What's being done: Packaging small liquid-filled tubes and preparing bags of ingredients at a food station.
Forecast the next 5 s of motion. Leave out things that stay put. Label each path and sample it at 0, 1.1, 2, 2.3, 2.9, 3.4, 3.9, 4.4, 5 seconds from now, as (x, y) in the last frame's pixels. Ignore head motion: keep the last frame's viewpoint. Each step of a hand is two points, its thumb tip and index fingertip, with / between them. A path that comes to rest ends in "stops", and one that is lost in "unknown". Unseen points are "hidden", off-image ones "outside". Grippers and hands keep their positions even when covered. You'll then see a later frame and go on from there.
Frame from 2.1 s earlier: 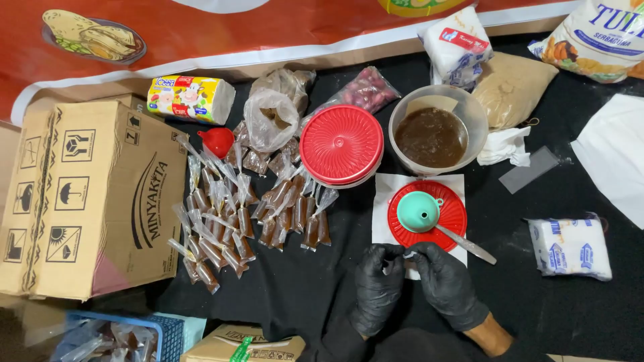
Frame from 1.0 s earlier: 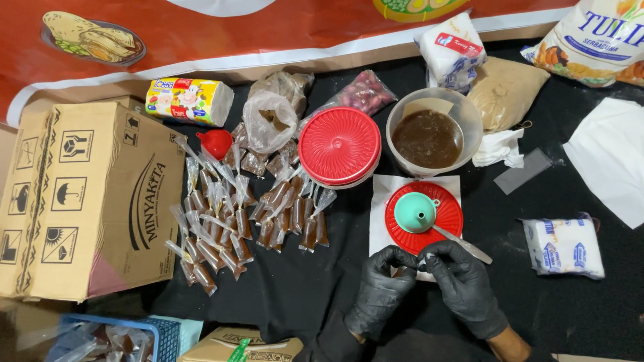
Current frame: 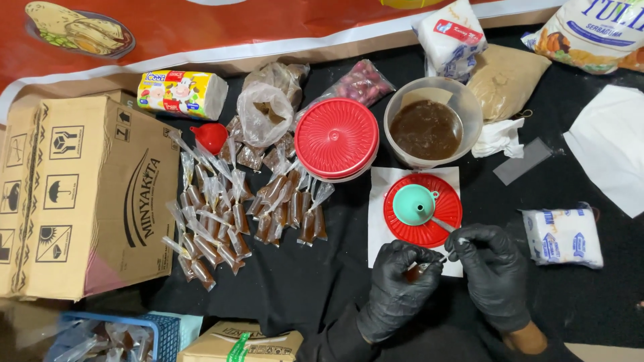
long clear plastic tube bag: (522, 161) (526, 168) (449, 202) (466, 231) (447, 206) (509, 214) (439, 227) (413, 228) (387, 259)
left hand: (437, 261)/(434, 259) (289, 187)/(287, 183) (427, 220)/(424, 209) (426, 225)/(427, 227) (407, 213)/(412, 214) (409, 220)/(415, 221) (395, 255)/(406, 266) (358, 229)/(366, 226) (366, 234)/(362, 239)
right hand: (459, 240)/(457, 240) (530, 167)/(533, 160) (478, 196)/(458, 183) (479, 213)/(460, 196) (459, 216)/(458, 207) (547, 207)/(550, 195) (461, 191)/(462, 175) (462, 207)/(464, 201) (385, 263)/(387, 208)

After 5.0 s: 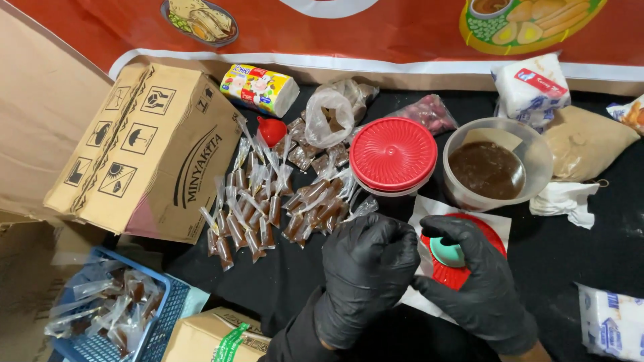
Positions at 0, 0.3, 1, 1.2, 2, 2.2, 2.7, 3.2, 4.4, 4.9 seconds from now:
long clear plastic tube bag: (424, 257) (434, 242) (476, 208) (469, 203) (456, 202) (458, 201) (463, 199) (467, 196) (469, 207) (452, 207)
mint green plastic funnel: (450, 248) (450, 248) (450, 248) (450, 248) (456, 243) (457, 243) (460, 243) (465, 247) hidden (514, 173)
left hand: (404, 234)/(400, 238) (440, 247)/(426, 206) (481, 205)/(479, 196) (475, 201)/(470, 195) (456, 208)/(452, 199) (462, 210)/(461, 202) (470, 204)/(465, 196) (467, 209)/(467, 197) (482, 223)/(466, 203) (478, 213)/(478, 189)
right hand: (413, 277)/(429, 221) (448, 242)/(447, 226) (477, 222)/(476, 205) (473, 226)/(481, 211) (448, 262)/(466, 221) (445, 260)/(465, 223) (477, 240)/(475, 226) (485, 241)/(477, 231) unknown

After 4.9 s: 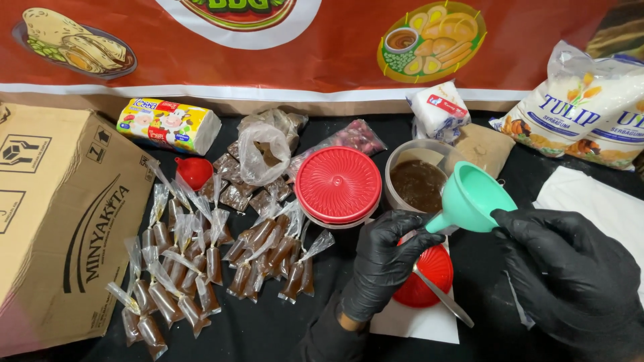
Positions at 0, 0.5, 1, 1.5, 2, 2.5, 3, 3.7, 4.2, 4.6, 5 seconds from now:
long clear plastic tube bag: (415, 236) (428, 237) (427, 235) (424, 230) (418, 235) (419, 256) hidden hidden hidden hidden hidden
mint green plastic funnel: (471, 201) (457, 195) (455, 196) (455, 196) (442, 191) (420, 188) (419, 178) (418, 188) (408, 193) (401, 199) (400, 205)
small metal ladle: (438, 293) (438, 293) (438, 293) (438, 293) (438, 293) (438, 293) (438, 293) (434, 270) (537, 208) (461, 173) (458, 176)
left hand: (439, 238)/(434, 216) (434, 235)/(438, 213) (430, 226)/(433, 207) (431, 225)/(435, 210) (434, 220)/(439, 212) (426, 221)/(433, 206) (417, 207)/(422, 191) (408, 210)/(410, 208) (404, 217)/(405, 202) (400, 216)/(401, 207) (393, 219)/(397, 209)
right hand: (513, 246)/(503, 214) (500, 226)/(483, 200) (491, 231)/(472, 205) (485, 229)/(468, 203) (472, 239)/(477, 186) (425, 252)/(426, 231) (451, 294)/(454, 279) (447, 281)/(445, 266) (575, 227)/(574, 221) (475, 180)/(476, 173) (468, 180)/(467, 174)

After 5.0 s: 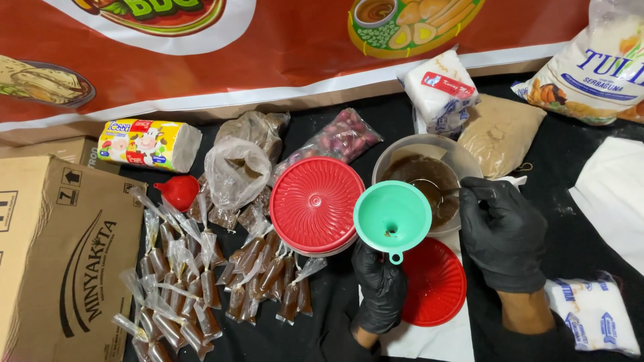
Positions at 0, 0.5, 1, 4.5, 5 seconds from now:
mint green plastic funnel: (392, 218) (397, 211) (408, 218) (395, 244) (367, 222)
small metal ladle: (453, 191) (471, 199) (490, 186) hidden (434, 314)
left hand: (384, 238)/(387, 226) (392, 240)/(385, 217) (395, 241)/(389, 233) (389, 262)/(385, 246) (371, 266)/(368, 229)
right hand: (469, 190)/(467, 183) (498, 172)/(496, 172) (534, 136)/(533, 131) unknown

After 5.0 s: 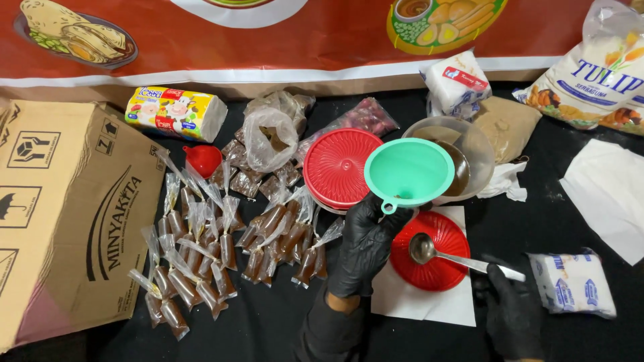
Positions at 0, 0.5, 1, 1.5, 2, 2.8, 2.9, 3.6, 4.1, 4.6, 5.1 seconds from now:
long clear plastic tube bag: hidden hidden (430, 233) (434, 231) (425, 209) (450, 227) (451, 224) (463, 229) (452, 229) (462, 226) (414, 212)
mint green plastic funnel: (409, 174) (431, 181) (467, 205) (475, 210) (504, 235) (432, 259) stops
left hand: (411, 210)/(407, 182) (423, 211)/(415, 178) (453, 229)/(455, 209) (450, 228)/(456, 214) (428, 211)/(438, 206) (450, 227)/(460, 219) (448, 230)/(458, 218) (455, 232)/(468, 231) (465, 245)/(460, 220) (453, 232)/(468, 218) (421, 210)/(444, 214)

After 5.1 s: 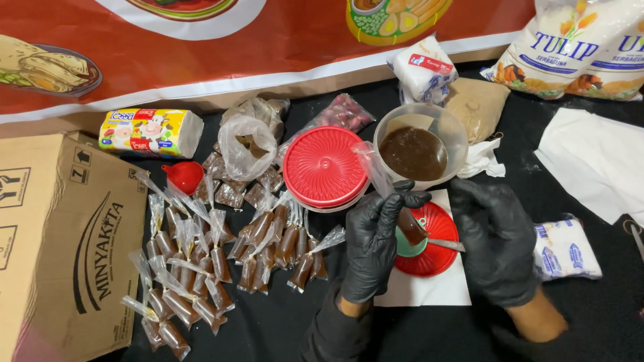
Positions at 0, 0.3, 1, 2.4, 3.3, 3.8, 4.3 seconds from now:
long clear plastic tube bag: (392, 199) (380, 196) (391, 206) (404, 209) (402, 206) (401, 205) (417, 212)
left hand: (398, 196)/(422, 197) (384, 193)/(410, 191) (400, 196)/(426, 199) (417, 205)/(438, 211) (416, 204)/(429, 202) (412, 200)/(425, 201) (430, 206)/(443, 211)
right hand: (457, 216)/(458, 188) (414, 238)/(431, 222) (424, 254)/(436, 231) (439, 237)/(414, 227) (429, 246)/(428, 244) (418, 259)/(440, 232) (438, 241)/(421, 248)

